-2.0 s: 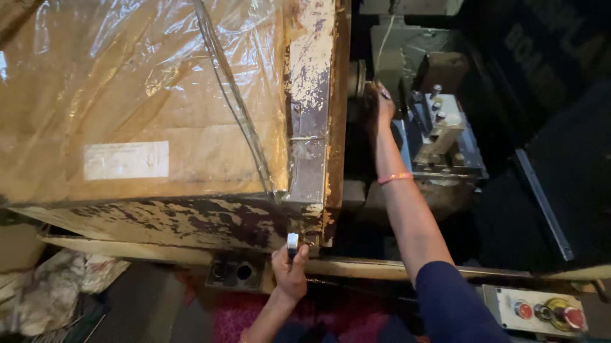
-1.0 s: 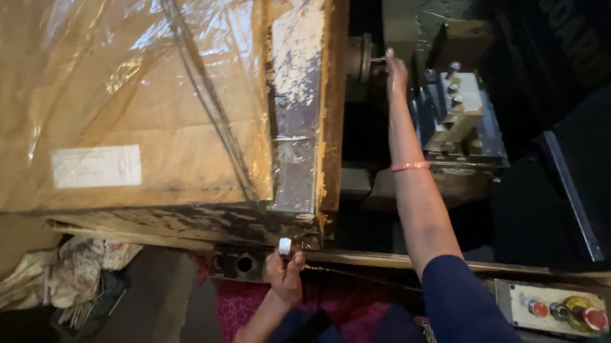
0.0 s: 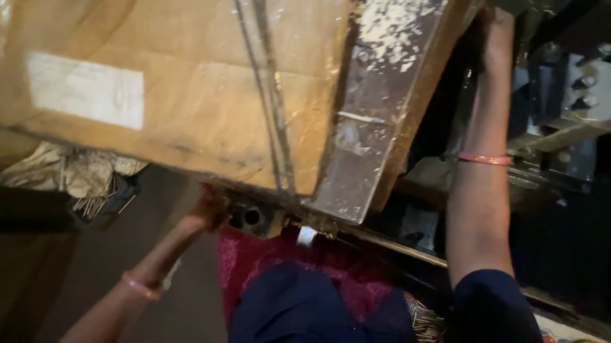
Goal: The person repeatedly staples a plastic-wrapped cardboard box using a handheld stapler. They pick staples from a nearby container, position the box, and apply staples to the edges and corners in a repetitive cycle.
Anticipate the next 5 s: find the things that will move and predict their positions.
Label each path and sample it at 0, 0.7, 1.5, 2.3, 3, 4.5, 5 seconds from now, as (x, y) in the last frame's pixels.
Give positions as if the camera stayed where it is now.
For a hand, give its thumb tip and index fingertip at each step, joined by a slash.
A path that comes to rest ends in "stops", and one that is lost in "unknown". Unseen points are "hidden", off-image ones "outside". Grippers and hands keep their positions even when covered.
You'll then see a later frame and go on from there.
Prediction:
sliding machine door topped with plastic-wrapped cardboard: (162, 81) (162, 81) (151, 77) (345, 205) (496, 307) (605, 210) (605, 210)
steel pin: hidden hidden (459, 170) (563, 342) outside hidden hidden
black rotary selector knob: (225, 212) (229, 209) (232, 256) stops
left hand: (233, 213)/(228, 219) (237, 205)/(225, 201) (315, 251)/(308, 225) outside/(408, 311) outside outside (422, 337)/(432, 339)
right hand: outside outside (461, 154)/(447, 129) outside/(536, 322) outside outside outside

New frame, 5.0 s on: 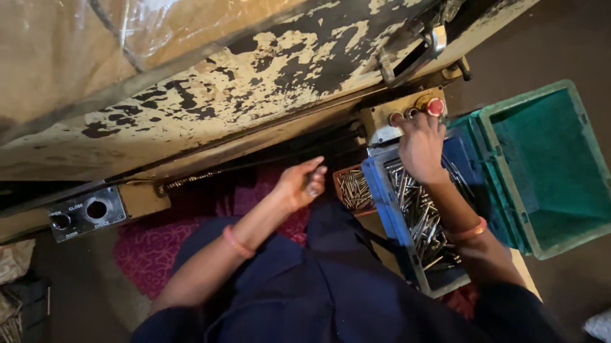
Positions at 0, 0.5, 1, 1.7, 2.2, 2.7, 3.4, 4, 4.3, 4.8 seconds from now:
steel pin: (312, 190) (27, 156) outside outside outside outside outside outside outside outside
left hand: (314, 164)/(322, 160) (80, 136)/(65, 97) outside outside outside outside outside outside outside outside
right hand: (408, 134)/(398, 123) (432, 77)/(430, 63) outside outside outside outside outside outside outside outside

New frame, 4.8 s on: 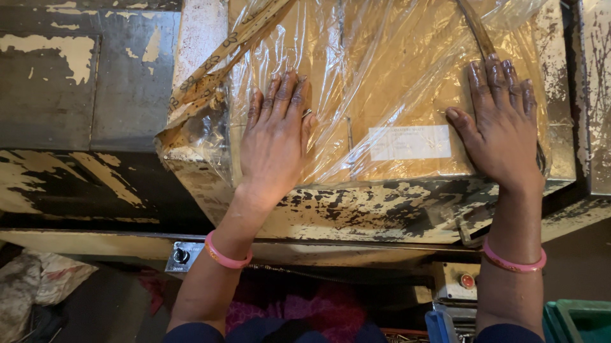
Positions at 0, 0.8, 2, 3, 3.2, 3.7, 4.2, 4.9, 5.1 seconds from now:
sliding machine door topped with plastic-wrapped cardboard: (370, 114) (370, 114) (370, 114) (370, 114) (370, 114) (370, 114) (369, 139) (141, 118) (135, 111)
steel pin: (307, 112) (307, 115) hidden hidden hidden (544, 262) (589, 278) (385, 174) (357, 145)
left hand: (311, 117)/(298, 83) (308, 122)/(295, 88) (303, 139)/(300, 104) (325, 153)/(334, 128) (377, 186)/(391, 169) (507, 244)/(502, 224) (535, 242)/(525, 241) (296, 205)/(293, 220) (288, 205)/(285, 220)
right hand: (449, 109)/(473, 63) (449, 112)/(471, 66) (455, 127)/(486, 82) (470, 174)/(511, 132) (465, 207)/(499, 175) (539, 275)/(530, 253) (602, 295)/(605, 288) (396, 174)/(390, 170) (365, 142)/(359, 138)

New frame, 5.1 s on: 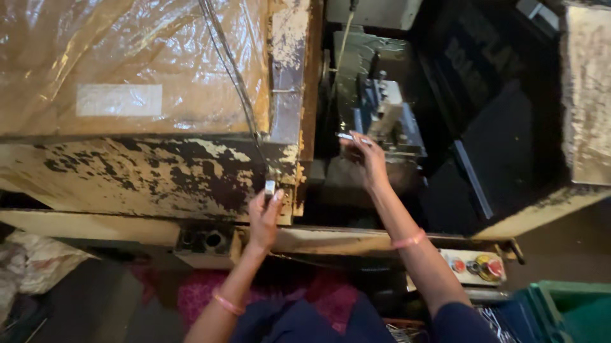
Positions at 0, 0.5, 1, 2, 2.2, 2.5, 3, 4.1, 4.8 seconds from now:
sliding machine door topped with plastic-wrapped cardboard: (129, 91) (178, 88) (178, 88) (178, 88) (178, 88) (178, 88) (178, 88) (168, 123) (164, 116)
steel pin: hidden hidden hidden hidden hidden hidden hidden (335, 130) (410, 168)
steel pin: (349, 137) (333, 68) (351, 77) hidden hidden hidden hidden hidden hidden
left hand: (279, 193)/(276, 208) (279, 201)/(278, 212) (275, 212)/(275, 219) (183, 231)/(179, 233) (186, 239)/(184, 239) (179, 225)/(196, 243) (189, 238)/(180, 235) (285, 216)/(272, 199) (300, 217)/(276, 200)
right hand: (357, 134)/(351, 130) (333, 53)/(332, 48) (366, 58)/(355, 56) unknown

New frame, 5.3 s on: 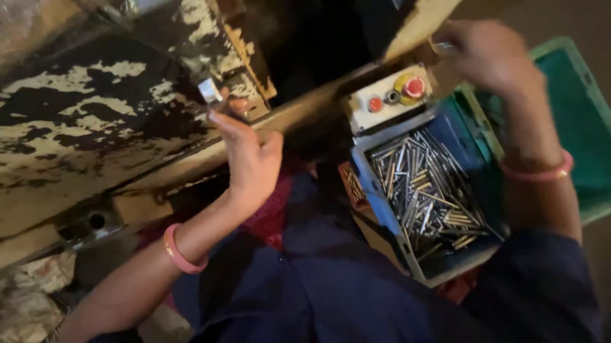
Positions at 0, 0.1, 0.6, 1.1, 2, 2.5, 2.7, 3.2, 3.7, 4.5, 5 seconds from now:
sliding machine door topped with plastic-wrapped cardboard: (95, 81) (123, 70) (217, 32) (222, 31) outside stops
steel pin: (445, 46) (488, 59) hidden hidden hidden hidden hidden hidden hidden hidden hidden
steel pin: hidden hidden hidden hidden (238, 132) outside outside outside outside outside outside
left hand: (268, 131)/(231, 103) (293, 124)/(253, 92) (370, 85)/(351, 48) (350, 95)/(338, 55) (246, 141)/(255, 133) outside outside outside outside outside outside
right hand: (451, 54)/(442, 41) (485, 66)/(483, 57) (399, 162)/(397, 154) (390, 167)/(383, 154) (392, 117)/(376, 104) (415, 39)/(410, 25) outside outside outside outside outside

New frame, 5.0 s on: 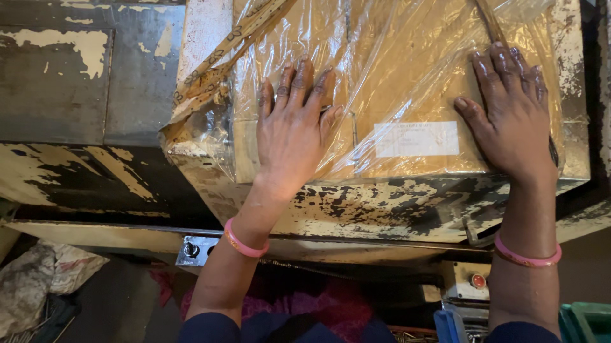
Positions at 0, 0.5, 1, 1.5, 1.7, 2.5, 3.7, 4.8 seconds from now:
left hand: (338, 108)/(325, 69) (336, 107)/(325, 69) (338, 108)/(327, 70) (339, 109)/(327, 70) (339, 108)/(327, 71) (338, 109)/(326, 72) (340, 118)/(330, 82) (326, 133)/(322, 102)
right hand: (456, 98)/(477, 54) (456, 98)/(478, 52) (458, 98)/(481, 54) (460, 99)/(482, 54) (460, 98)/(482, 53) (460, 99)/(481, 54) (464, 101)/(484, 56) (462, 113)/(486, 67)

